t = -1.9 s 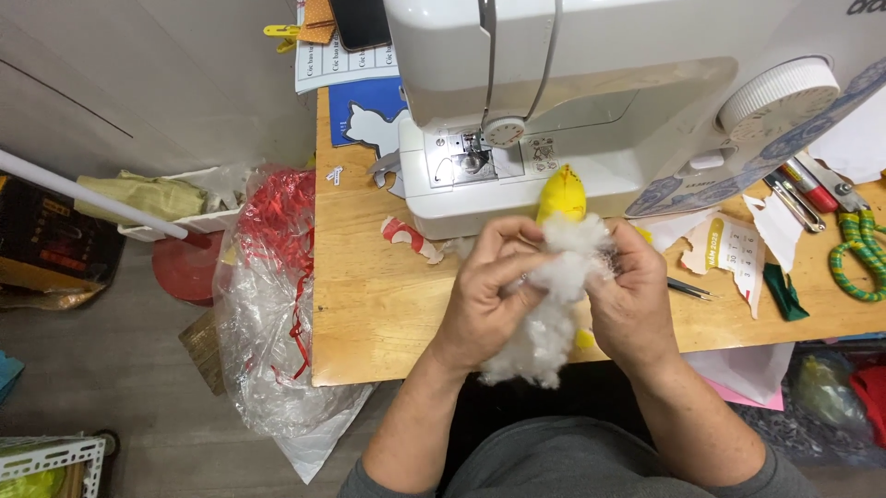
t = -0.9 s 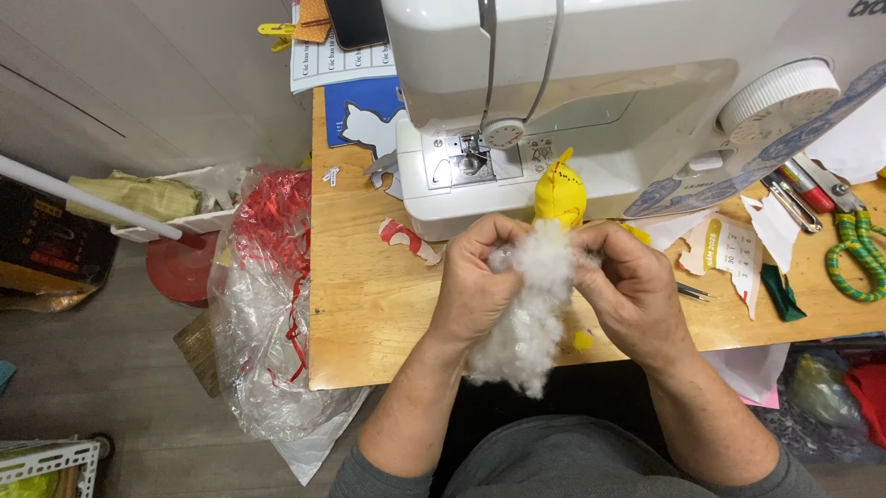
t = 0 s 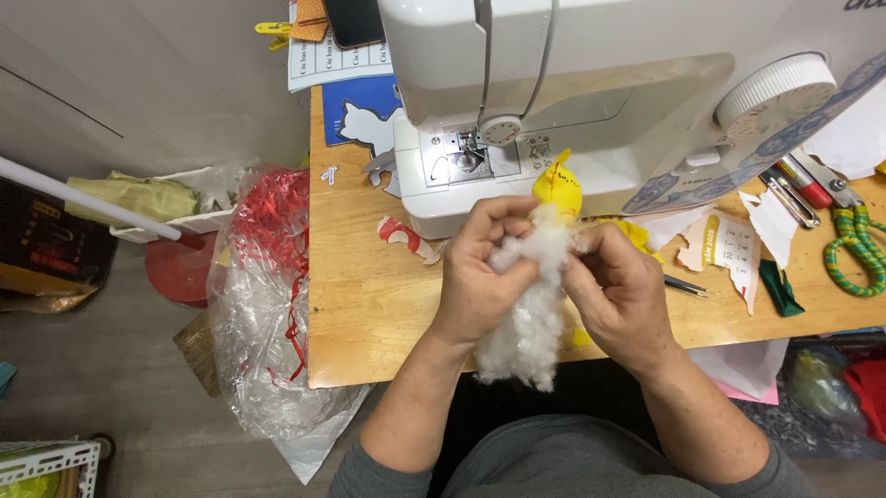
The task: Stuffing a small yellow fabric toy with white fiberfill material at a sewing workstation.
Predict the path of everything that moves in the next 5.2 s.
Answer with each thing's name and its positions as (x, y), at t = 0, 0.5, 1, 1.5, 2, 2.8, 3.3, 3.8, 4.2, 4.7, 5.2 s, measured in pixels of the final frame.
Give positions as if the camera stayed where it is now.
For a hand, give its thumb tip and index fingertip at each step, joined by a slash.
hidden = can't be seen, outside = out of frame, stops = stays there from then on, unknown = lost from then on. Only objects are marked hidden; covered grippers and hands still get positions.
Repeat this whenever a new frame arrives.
yellow fabric toy: (556, 195) (572, 190) (568, 193) (574, 193) (555, 195) (552, 193) (563, 196) (553, 198) (577, 198) (585, 196) (565, 198)
white fiberfill clump: (530, 304) (547, 316) (532, 306) (530, 299) (522, 316) (547, 322) (534, 322) (540, 332) (548, 331) (539, 313) (533, 326)
left hand: (536, 263)/(541, 211) (539, 260)/(568, 251) (546, 269)/(548, 199) (512, 245)/(521, 220) (554, 280)/(547, 218) (541, 261)/(559, 251) (547, 262)/(545, 245) (528, 249)/(532, 245) (549, 263)/(555, 249) (541, 262)/(536, 204) (547, 262)/(543, 233)
right hand: (566, 258)/(571, 259) (587, 245)/(584, 244) (576, 248)/(574, 250) (574, 242)/(571, 239) (574, 251)/(569, 247) (577, 246)/(576, 248) (581, 247)/(577, 246) (562, 246)/(564, 253) (578, 240)/(576, 244) (580, 236)/(581, 240) (578, 247)/(576, 247)

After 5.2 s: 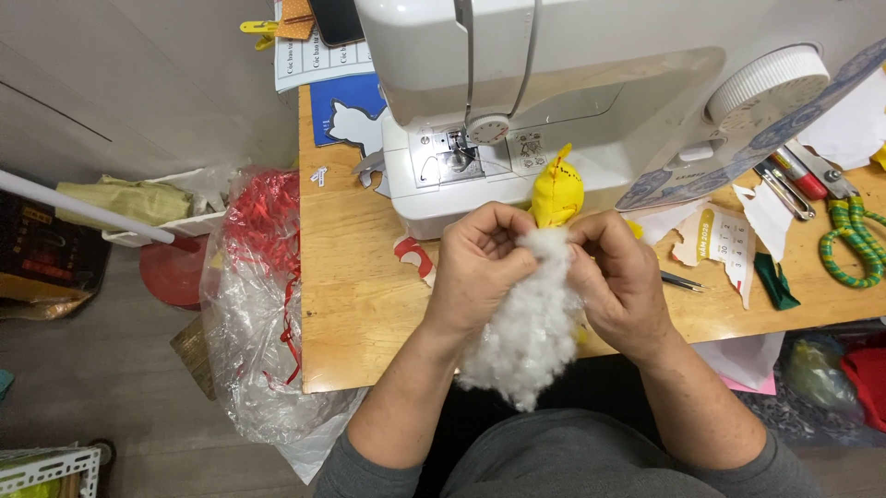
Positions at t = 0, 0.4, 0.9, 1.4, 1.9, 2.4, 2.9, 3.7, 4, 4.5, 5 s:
yellow fabric toy: (556, 195) (564, 191) (589, 188) (570, 198) (583, 194) (579, 193) (574, 197) (577, 199) (571, 202) (572, 202) (549, 210)
white fiberfill clump: (527, 325) (548, 323) (549, 329) (534, 327) (548, 333) (530, 323) (530, 330) (516, 304) (519, 307) (519, 310) (539, 302)
red and white paper cutout: (414, 257) (414, 257) (414, 257) (414, 257) (414, 257) (414, 257) (414, 257) (420, 252) (422, 251) (346, 187) (340, 192)
left hand: (540, 260)/(535, 231) (541, 245)/(556, 243) (554, 273)/(553, 269) (550, 249)/(534, 209) (532, 251)/(554, 246) (544, 248)/(537, 226) (561, 255)/(545, 234) (471, 271)/(483, 254) (421, 286)/(413, 260) (360, 207)/(346, 184) (551, 320)/(520, 220)

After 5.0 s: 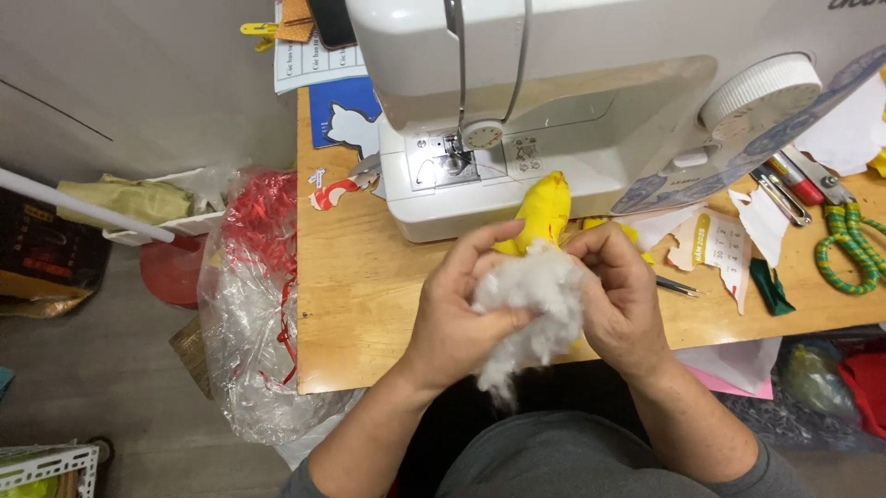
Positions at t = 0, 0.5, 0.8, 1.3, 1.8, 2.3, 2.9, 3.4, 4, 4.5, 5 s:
yellow fabric toy: (543, 213) (554, 205) (560, 202) (561, 198) (555, 205) (579, 197) (554, 206) (573, 204) (549, 214) (562, 203) (556, 207)
white fiberfill clump: (533, 304) (531, 307) (545, 297) (541, 314) (535, 321) (546, 316) (523, 319) (526, 315) (522, 323) (541, 317) (520, 305)
left hand: (544, 322)/(514, 222) (541, 280)/(522, 253) (541, 268)/(541, 260) (555, 272)/(553, 220) (546, 253)/(527, 268) (544, 270)/(552, 255) (512, 258)/(504, 232) (547, 268)/(537, 222) (542, 260)/(519, 252) (536, 282)/(546, 270) (518, 260)/(505, 254)
right hand: (567, 263)/(564, 258) (567, 268)/(564, 267) (567, 264)/(561, 262) (569, 262)/(563, 260) (555, 272)/(551, 272) (568, 258)/(565, 255) (545, 266)/(547, 272) (566, 263)/(566, 266) (538, 277)/(541, 282) (569, 259)/(564, 257) (549, 268)/(549, 274)

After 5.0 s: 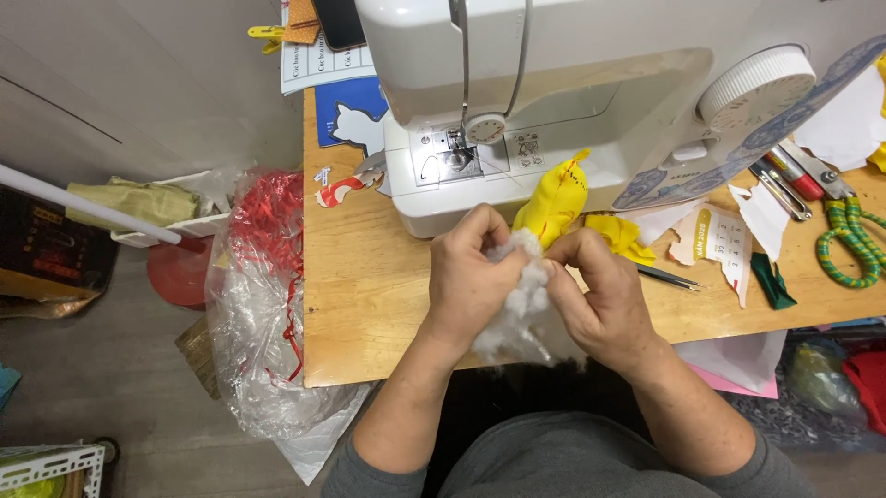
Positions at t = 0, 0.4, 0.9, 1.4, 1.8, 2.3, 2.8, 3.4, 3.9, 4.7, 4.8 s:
yellow fabric toy: (555, 202) (566, 196) (564, 198) (558, 203) (572, 189) (583, 184) (576, 201) (567, 187) (567, 186) (559, 192) (563, 193)
white fiberfill clump: (521, 299) (546, 299) (531, 303) (531, 311) (531, 275) (558, 285) (538, 304) (564, 287) (555, 307) (539, 311) (544, 312)
left hand: (519, 254)/(505, 249) (545, 280)/(543, 287) (535, 227)/(541, 271) (529, 248)/(513, 237) (511, 270)/(505, 226) (543, 286)/(561, 250) (543, 275)/(531, 242) (534, 255)/(557, 260) (555, 306)/(547, 290) (534, 262)/(562, 244) (532, 272)/(555, 254)
right hand: (549, 262)/(549, 267) (562, 259)/(561, 261) (557, 261)/(556, 263) (548, 263)/(546, 266) (581, 236)/(578, 238) (594, 251)/(591, 249) (572, 274)/(568, 277) (584, 262)/(583, 265) (576, 257)/(572, 258) (558, 264)/(559, 267) (567, 261)/(564, 261)

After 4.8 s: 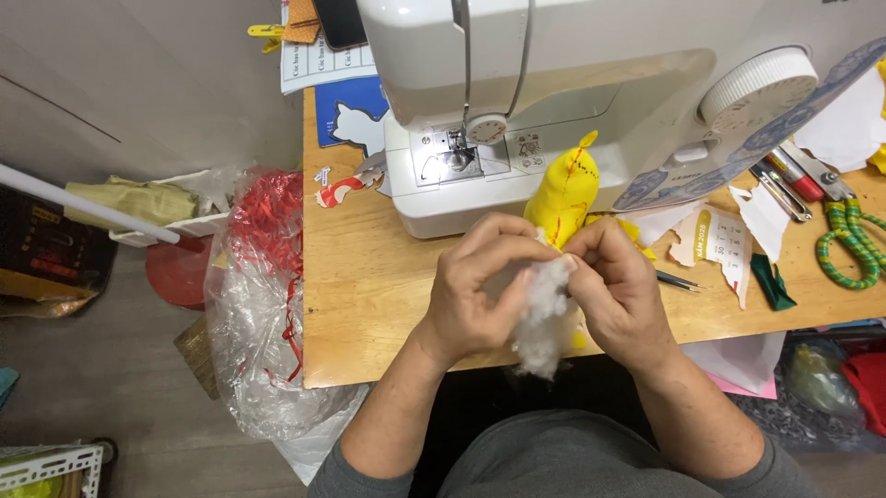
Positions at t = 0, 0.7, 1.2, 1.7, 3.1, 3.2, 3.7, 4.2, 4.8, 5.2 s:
yellow fabric toy: (563, 194) (542, 199) (552, 196) (553, 202) (563, 197) (579, 192) (591, 198) (562, 196) (592, 175) (565, 188)
white fiberfill clump: (544, 313) (531, 304) (536, 279) (536, 298) (530, 296) (541, 297) (534, 288) (526, 297) (570, 289) (558, 302)
left hand: (532, 272)/(556, 255) (510, 262)/(509, 253) (531, 289)/(556, 253) (539, 256)/(523, 222) (544, 245)/(521, 233) (551, 260)/(552, 239) (526, 241)/(557, 225) (534, 244)/(522, 216) (552, 296)/(562, 251) (548, 289)/(565, 270)
right hand: (567, 262)/(564, 262) (548, 271)/(546, 272) (556, 267)/(556, 266) (559, 261)/(554, 264) (550, 266)/(550, 271) (562, 267)/(562, 271) (555, 260)/(557, 265) (544, 267)/(547, 275) (582, 255)/(579, 255) (579, 265)/(573, 267)

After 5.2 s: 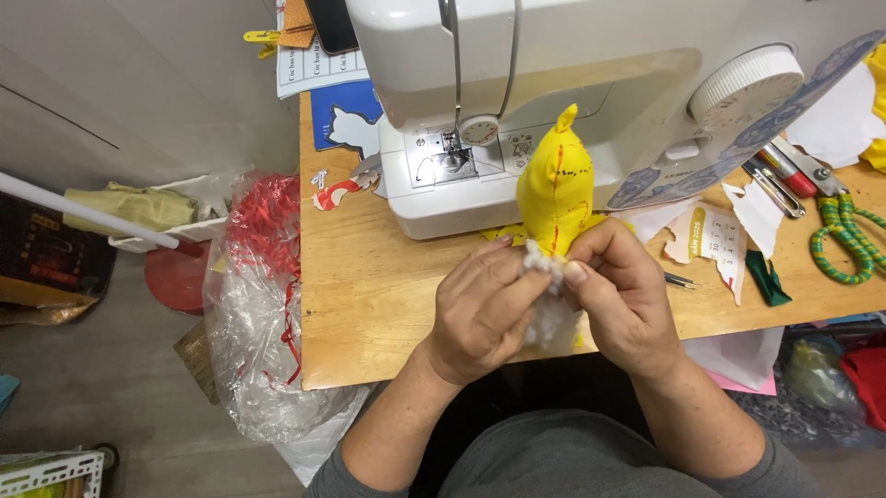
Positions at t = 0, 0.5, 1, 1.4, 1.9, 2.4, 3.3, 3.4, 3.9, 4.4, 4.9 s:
yellow fabric toy: (556, 190) (558, 195) (567, 226) (579, 234) (561, 249) (580, 255) (550, 223) (560, 218) (520, 206) (530, 202) (537, 211)
white fiberfill clump: (551, 303) (538, 301) (546, 329) (551, 337) (545, 350) (555, 351) (542, 327) (542, 318) (535, 308) (547, 316) (546, 324)
left hand: (540, 291)/(557, 272) (530, 277)/(540, 254) (534, 264)/(498, 241) (543, 263)/(548, 262) (525, 247)/(534, 266) (556, 276)/(564, 245) (509, 264)/(521, 239) (496, 267)/(520, 234) (518, 258)/(505, 241) (528, 250)/(533, 239) (549, 264)/(539, 250)
right hand: (572, 266)/(566, 268) (540, 265)/(543, 271) (563, 242)/(586, 165) (560, 249)/(565, 197) (530, 286)/(540, 225) (592, 215)/(544, 206) (574, 253)/(574, 198) (593, 241)/(581, 192) (559, 253)/(558, 231) (550, 256)/(562, 230) (555, 261)/(573, 267)

